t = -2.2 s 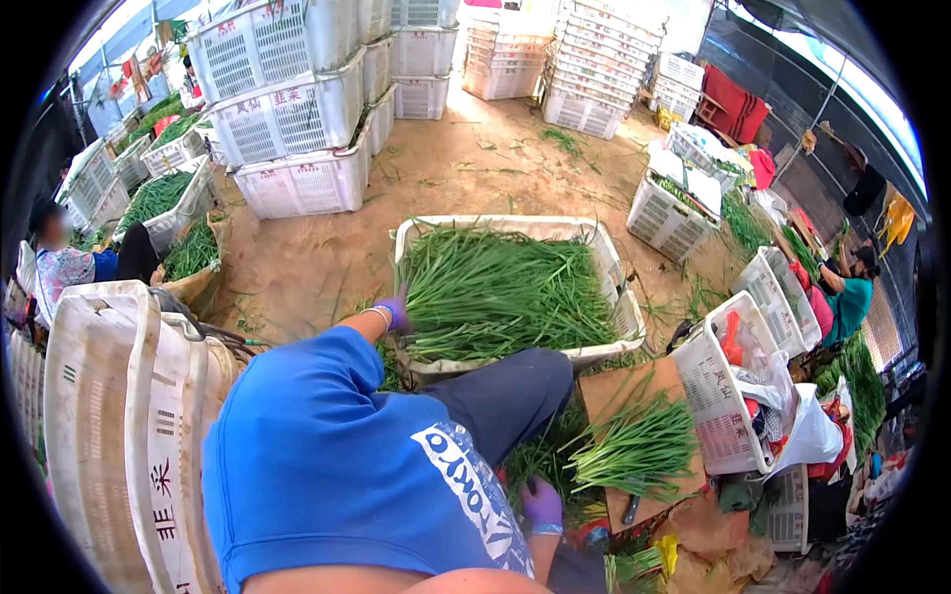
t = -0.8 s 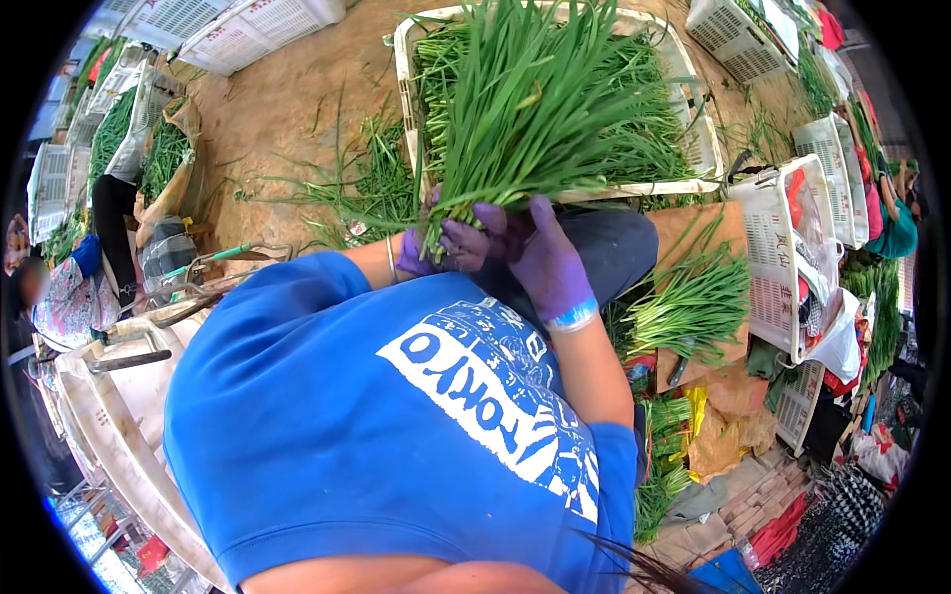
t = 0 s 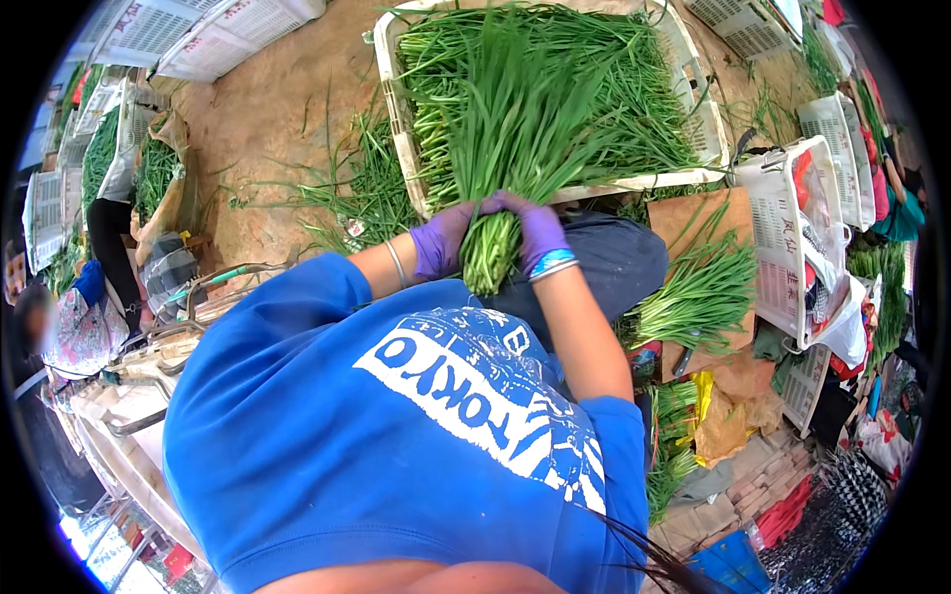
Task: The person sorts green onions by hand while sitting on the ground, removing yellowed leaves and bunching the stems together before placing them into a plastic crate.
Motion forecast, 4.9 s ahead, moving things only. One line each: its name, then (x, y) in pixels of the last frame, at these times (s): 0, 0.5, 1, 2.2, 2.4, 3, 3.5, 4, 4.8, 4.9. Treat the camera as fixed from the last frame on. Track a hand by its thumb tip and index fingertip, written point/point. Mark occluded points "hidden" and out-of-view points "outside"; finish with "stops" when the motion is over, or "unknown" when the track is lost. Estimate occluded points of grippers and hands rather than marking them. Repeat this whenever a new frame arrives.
bunch of green onions: (505, 156) (510, 163) (494, 162) (489, 151) (479, 150) (234, 24) (391, 28) (697, 368) (660, 338) (662, 321)
bunch of green onions: hidden hidden hidden hidden (535, 151) (578, 83) (539, 115) stops
left hand: (502, 205)/(516, 217) (511, 226)/(522, 214) (499, 213)/(513, 219) (496, 213)/(509, 214) (498, 226)/(502, 203) (263, 104)/(289, 53) (442, 148)/(462, 121) (549, 364)/(590, 347) (617, 360)/(647, 355) (612, 344)/(639, 333)
right hand: (504, 195)/(502, 192) (505, 202)/(510, 178) (501, 206)/(485, 208) (497, 196)/(491, 192) (493, 215)/(490, 198) (591, 188)/(598, 164) (558, 211)/(545, 167) (694, 423)/(723, 376) (609, 333)/(649, 321) (600, 324)/(643, 310)

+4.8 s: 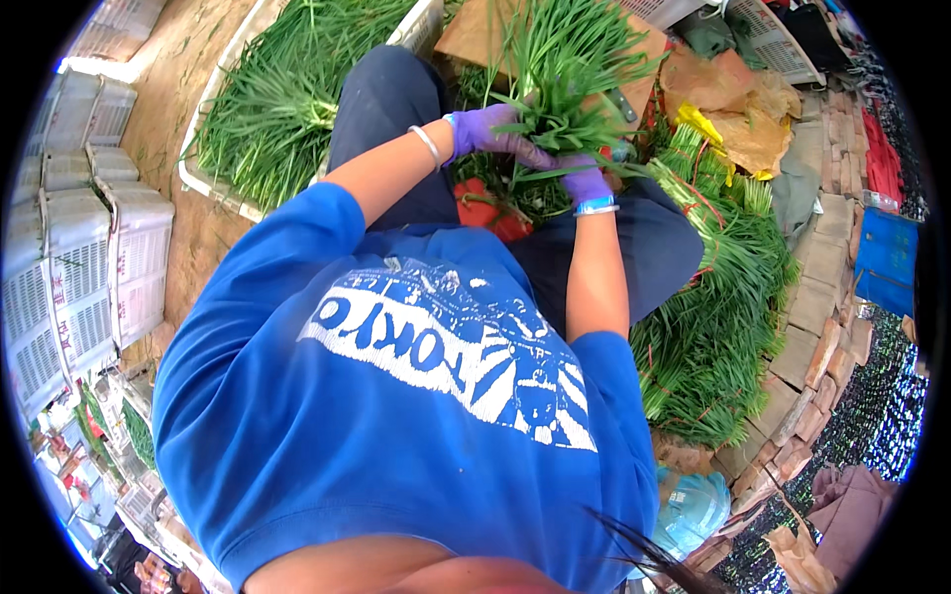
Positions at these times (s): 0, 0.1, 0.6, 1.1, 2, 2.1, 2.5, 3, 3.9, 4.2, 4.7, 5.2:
bunch of green onions: (562, 111) (554, 102) (569, 113) (684, 203) (645, 252) (640, 273) (632, 253) (644, 244) (638, 242) (624, 260) (614, 254) (633, 277)
left hand: (546, 167)/(569, 136) (538, 163)/(553, 132) (649, 27)/outside (565, 260)/(593, 226) (534, 143)/(539, 104) (608, 232)/(592, 141) (583, 205)/(580, 142) (552, 187)/(566, 180) (550, 140)/(565, 148) (595, 194)/(608, 203) (537, 197)/(537, 208) (591, 267)/(630, 198)
right hand: (523, 159)/(544, 114) (512, 162)/(537, 115) (568, 79)/(578, 61) (837, 126)/(825, 74) (697, 344)/(706, 331) (708, 354)/(720, 344) (700, 337)/(712, 323) (671, 322)/(674, 306) (683, 322)/(687, 298) (695, 326)/(709, 308) (691, 325)/(703, 311) (706, 340)/(711, 326)

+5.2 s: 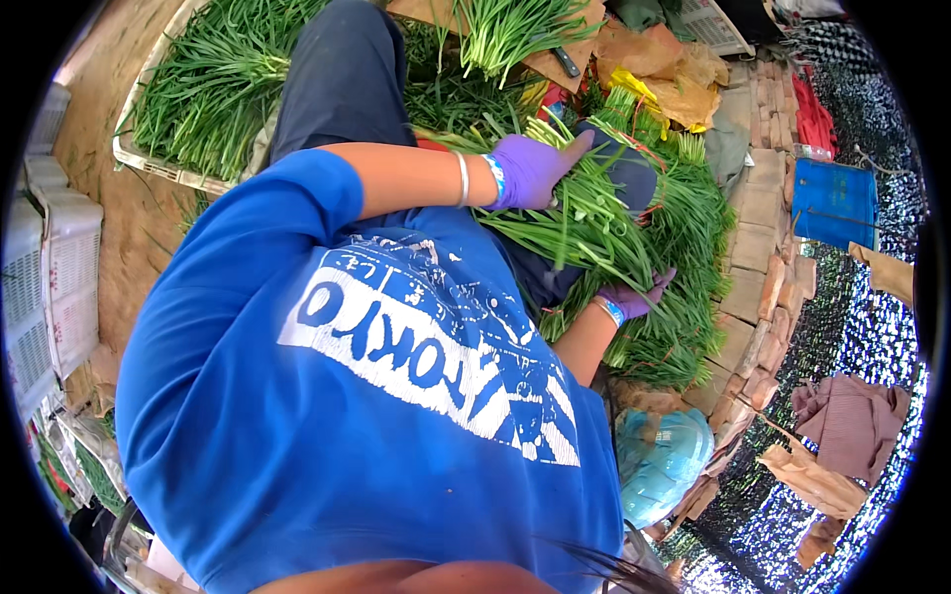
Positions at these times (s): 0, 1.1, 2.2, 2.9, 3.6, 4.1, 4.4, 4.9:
bunch of green onions: (591, 220) (569, 206) (566, 204) (561, 210) (565, 205) (554, 205) (559, 208) (555, 215)
left hand: (555, 207)/(588, 140) (508, 140)/(510, 136) (528, 120)/(534, 102) (516, 150)/(525, 134) (514, 108)/(525, 97) (494, 146)/(499, 139) (486, 97)/(493, 105) (489, 161)/(504, 152)
right hand: (665, 278)/(669, 264) (646, 269)/(650, 248) (643, 264)/(652, 248) (647, 249)/(657, 234) (643, 256)/(638, 255) (640, 254)/(640, 237) stops

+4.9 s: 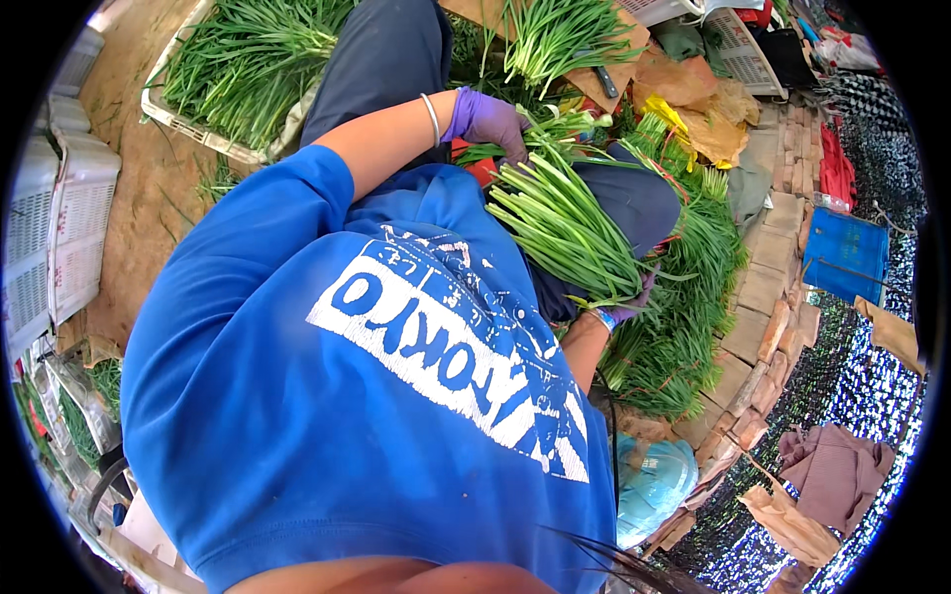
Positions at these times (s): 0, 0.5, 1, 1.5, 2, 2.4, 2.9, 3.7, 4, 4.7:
bunch of green onions: (576, 230) (679, 231) (781, 129) (788, 152) (743, 17) outside (815, 103) (740, 49) (772, 162) (806, 226)
left hand: (521, 168)/(536, 161) (452, 118)/(482, 102) (700, 137)/(678, 112) (250, 34)/(250, 36) unknown
right hand: (651, 278)/(656, 261) (793, 266)/(801, 246) (848, 103)/(851, 89) (887, 175)/(876, 168) unknown

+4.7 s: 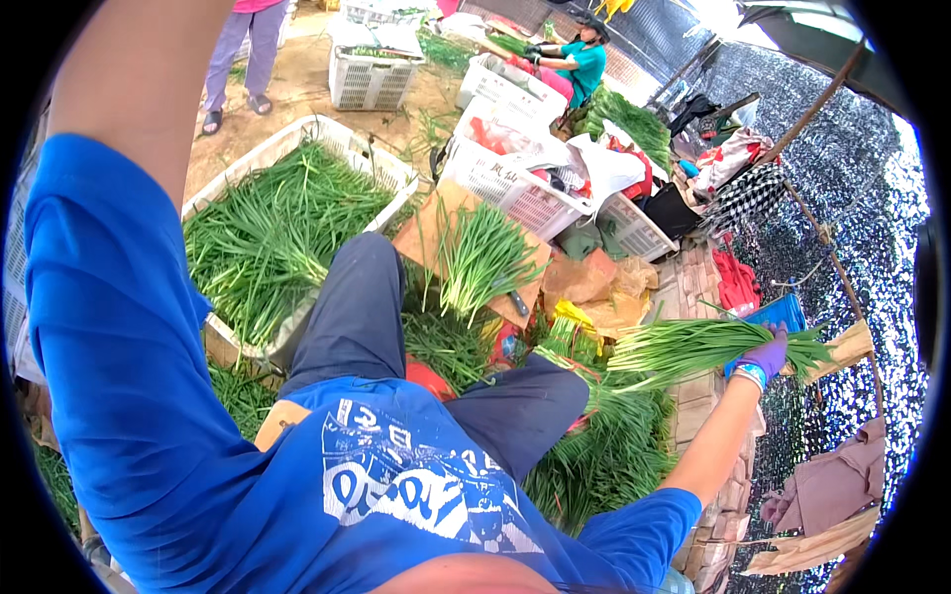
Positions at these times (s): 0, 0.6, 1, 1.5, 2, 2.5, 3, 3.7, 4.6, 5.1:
bunch of green onions: (698, 346) (677, 306) (634, 309) (587, 282) (572, 307) (533, 418) (525, 417) (533, 415) (520, 411) (515, 411)
left hand: outside outside (498, 278)/(550, 248) (515, 328)/(535, 313) (494, 311)/(499, 310) (477, 326)/(485, 323) unknown
right hand: (786, 323)/(778, 320) (768, 276)/(758, 267) (727, 255)/(724, 241) (677, 171)/(660, 164) (667, 267)/(664, 254) (623, 460)/(627, 450) (616, 461)/(622, 450) (607, 457)/(615, 449) (597, 457)/(605, 447) (607, 445)/(604, 441)

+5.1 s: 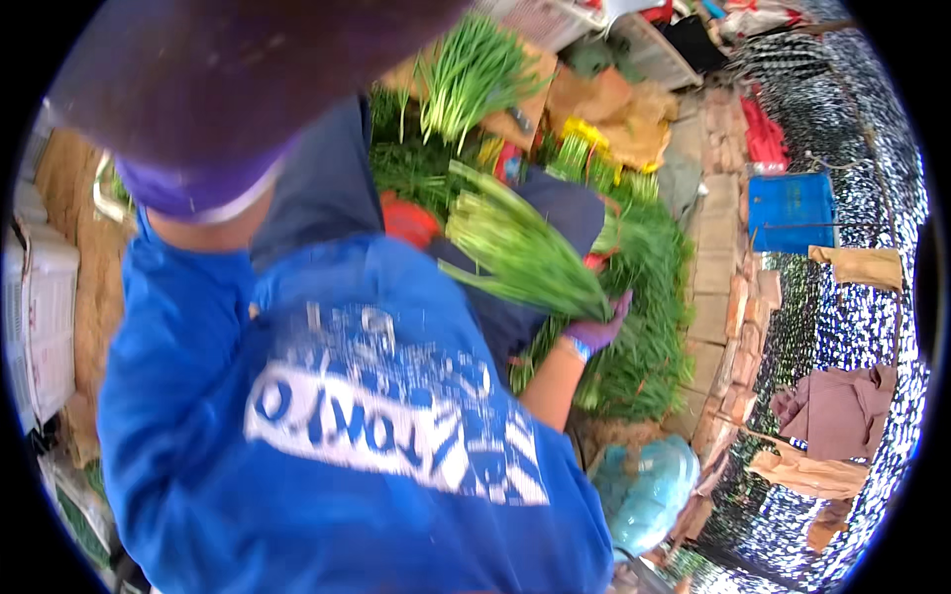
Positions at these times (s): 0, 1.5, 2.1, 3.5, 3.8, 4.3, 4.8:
bunch of green onions: (523, 252) (527, 263) (524, 263) (509, 264) stops
left hand: (318, 145)/(332, 117) (485, 214)/(504, 211) (466, 202)/(466, 191) (415, 171)/(408, 159) (432, 243)/(423, 232) (426, 211)/(424, 195) (458, 235)/(441, 218)

